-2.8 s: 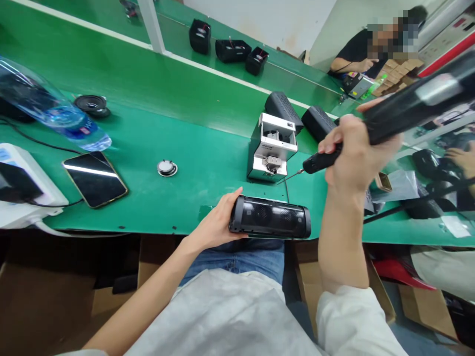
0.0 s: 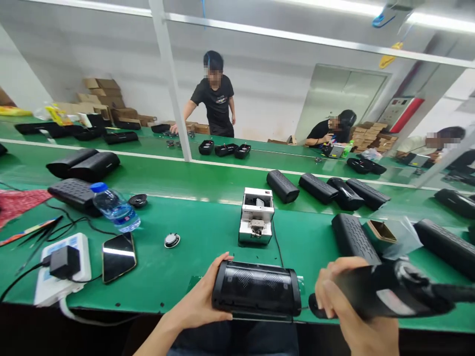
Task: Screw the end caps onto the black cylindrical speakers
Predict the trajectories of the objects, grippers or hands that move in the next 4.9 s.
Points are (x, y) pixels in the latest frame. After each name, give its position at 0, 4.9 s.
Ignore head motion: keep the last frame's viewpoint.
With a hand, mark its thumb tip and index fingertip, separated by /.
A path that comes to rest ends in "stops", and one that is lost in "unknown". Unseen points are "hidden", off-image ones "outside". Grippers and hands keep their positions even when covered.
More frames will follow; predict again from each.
black cylindrical speaker: (257, 290) (241, 188)
black cylindrical speaker: (282, 185) (318, 272)
left hand: (229, 318)/(226, 254) (289, 288)/(275, 236)

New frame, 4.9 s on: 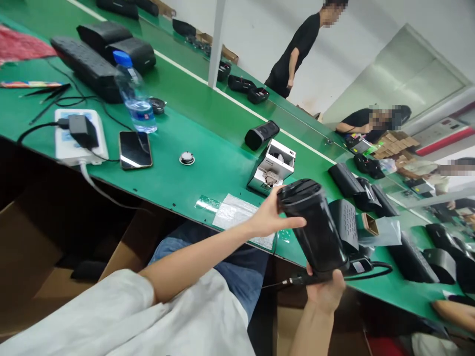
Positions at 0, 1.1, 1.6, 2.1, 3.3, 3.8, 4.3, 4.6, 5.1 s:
black electric screwdriver: hidden (296, 248) (338, 242) (338, 164) (324, 137) (298, 140) (262, 143) (255, 136) (263, 133)
black cylindrical speaker: (313, 227) (257, 229) (257, 220) (255, 220) (254, 218) (254, 218) (253, 219) (249, 217) (250, 217)
left hand: (304, 225)/(292, 187) (238, 210)/(231, 205) (240, 206)/(223, 210) (227, 236)/(239, 189) (229, 235)/(241, 188) (229, 237)/(239, 190) (229, 237)/(240, 193) (231, 232)/(241, 200) (232, 233)/(240, 203)

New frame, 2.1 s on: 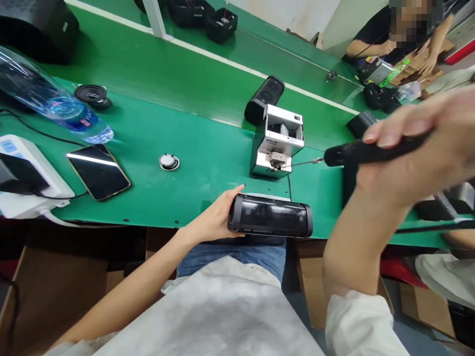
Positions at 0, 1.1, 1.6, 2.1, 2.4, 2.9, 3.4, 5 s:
black electric screwdriver: (393, 146) (368, 100) (331, 124) (274, 162) (256, 147) (267, 132) (370, 133) (358, 104)
left hand: (244, 237)/(244, 185) (246, 235)/(245, 184) (246, 237)/(245, 186) (247, 237)/(247, 189) (248, 234)/(249, 197) (249, 235)/(249, 200) (245, 232)/(245, 194) (246, 232)/(245, 192)
right hand: (444, 90)/(445, 74) (351, 83)/(352, 84) unknown

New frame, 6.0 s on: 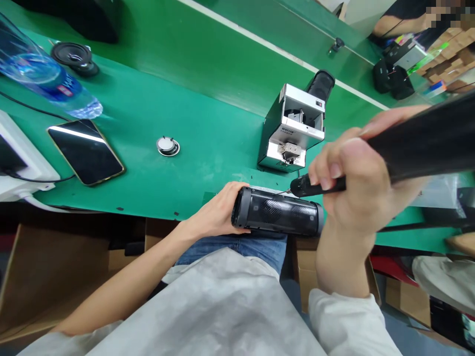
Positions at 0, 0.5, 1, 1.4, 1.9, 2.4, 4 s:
black electric screwdriver: (393, 156) (370, 177) (439, 136) (461, 72) (472, 124) outside outside
right hand: (350, 142)/(384, 129) (333, 163)/(362, 149) outside (433, 42)/(436, 59) unknown

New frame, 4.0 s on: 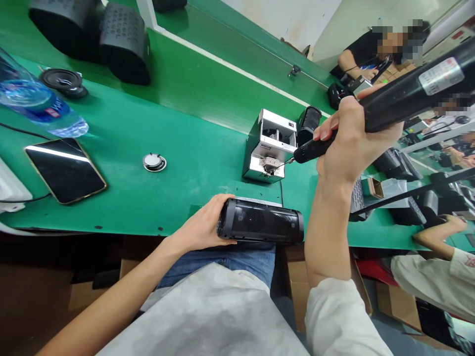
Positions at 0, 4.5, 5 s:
black electric screwdriver: (382, 107) (405, 195) (409, 194)
black cylindrical speaker: (260, 222) (248, 224) (248, 222)
left hand: (234, 238)/(237, 200) (225, 231)/(229, 197) (230, 230)/(231, 196)
right hand: (347, 99)/(359, 101) (363, 183)/(372, 190) (380, 183)/(373, 189)

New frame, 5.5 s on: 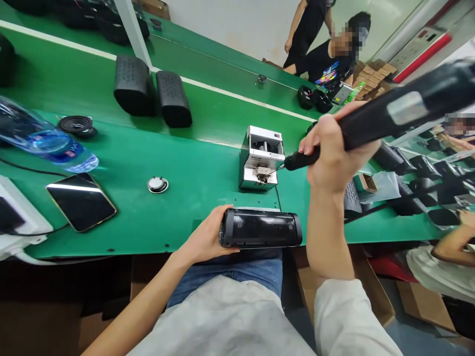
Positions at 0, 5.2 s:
black electric screwdriver: (367, 121) (332, 194)
right hand: (324, 103)/(332, 121) (380, 184)/(380, 198)

